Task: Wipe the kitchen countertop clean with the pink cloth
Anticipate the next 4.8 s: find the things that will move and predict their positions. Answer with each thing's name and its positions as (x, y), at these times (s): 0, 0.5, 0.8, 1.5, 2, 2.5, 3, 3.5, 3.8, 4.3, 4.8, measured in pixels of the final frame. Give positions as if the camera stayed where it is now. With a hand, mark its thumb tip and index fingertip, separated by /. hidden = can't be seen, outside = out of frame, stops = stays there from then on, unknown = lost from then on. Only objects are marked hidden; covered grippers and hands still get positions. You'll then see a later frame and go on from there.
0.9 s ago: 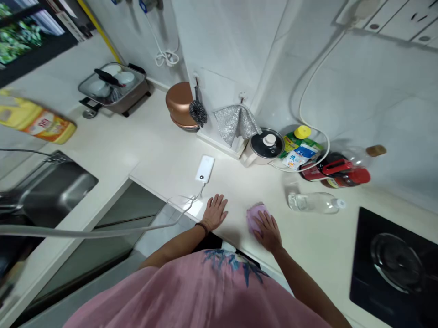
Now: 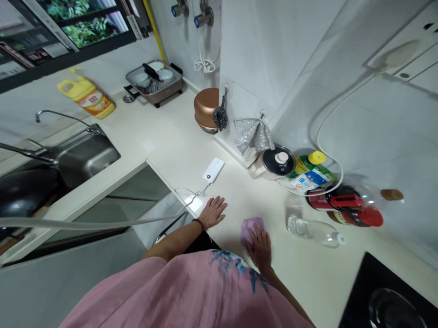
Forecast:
pink cloth: (253, 231) (250, 228) (251, 229) (251, 229) (251, 230) (251, 229) (253, 227) (255, 216) stops
white charging cable: (192, 197) (193, 195) (197, 191) (197, 195) (199, 194) (190, 192) (188, 189) (190, 188) (189, 181) (189, 179) (168, 169)
left hand: (224, 216)/(227, 205) (183, 195)/(189, 196) (184, 185)/(187, 187) (185, 184)/(189, 186) (185, 184)/(189, 184) (187, 181)/(189, 176) (189, 181)/(190, 175) (184, 177)/(187, 171) (181, 172)/(192, 163) (185, 165)/(187, 170) (152, 145)/(150, 153)
right hand: (249, 242)/(249, 229) (248, 243)/(250, 229) (248, 243)/(250, 229) (248, 243)/(251, 229) (248, 243)/(251, 229) (248, 243)/(248, 230) (247, 240)/(249, 227) (249, 223)/(256, 215) (209, 200)/(214, 192) (193, 191)/(191, 194) (208, 189)/(206, 191)

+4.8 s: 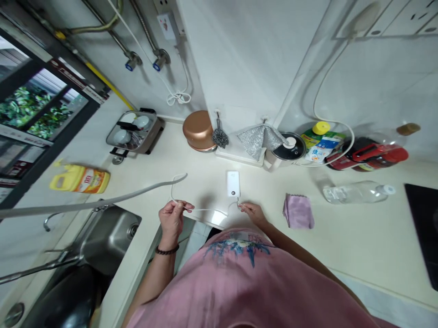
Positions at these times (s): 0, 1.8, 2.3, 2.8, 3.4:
pink cloth: (298, 210) (327, 219) (326, 225) stops
white power bank: (233, 183) (233, 183) (233, 183) (233, 180) (216, 184)
clear plastic bottle: (357, 192) (357, 192) (356, 191) (325, 199) (266, 200)
white charging cable: (198, 210) (195, 228) stops
right hand: (243, 206)/(240, 209) (316, 230)/(321, 222) (347, 186)/(380, 191) (321, 198)/(340, 192) (259, 202)/(263, 187)

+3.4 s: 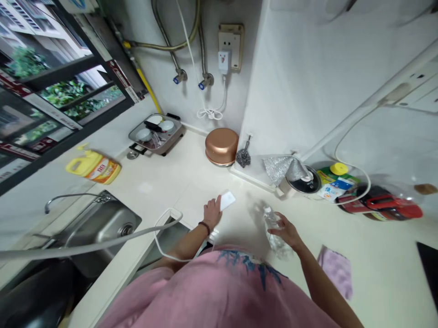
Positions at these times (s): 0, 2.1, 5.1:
pink cloth: (336, 270) (336, 270) (233, 184)
white power bank: (226, 200) (154, 188) (154, 188)
clear plastic bottle: (276, 230) (281, 225) (328, 223)
left hand: (219, 213)/(219, 196) (171, 233)/(169, 230) (244, 192)/(242, 184)
right hand: (269, 230)/(274, 215) (278, 230)/(287, 216) (292, 287)/(287, 281)

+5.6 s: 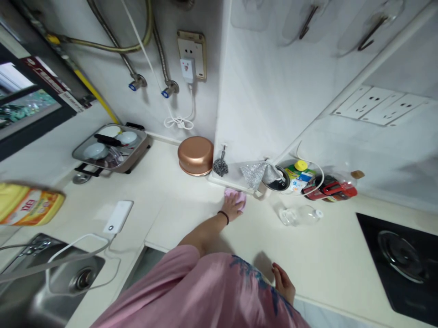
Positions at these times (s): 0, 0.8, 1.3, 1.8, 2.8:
pink cloth: (235, 198) (203, 202) (184, 199) (181, 219) (187, 216)
left hand: (241, 214)/(243, 203) (213, 220)/(212, 205) (190, 208)/(192, 203) (190, 231)/(189, 216) (195, 228)/(196, 214)
right hand: (276, 272)/(273, 267) (257, 267)/(255, 263) (245, 275)/(245, 271) (256, 280)/(254, 275) (258, 283)/(260, 277)

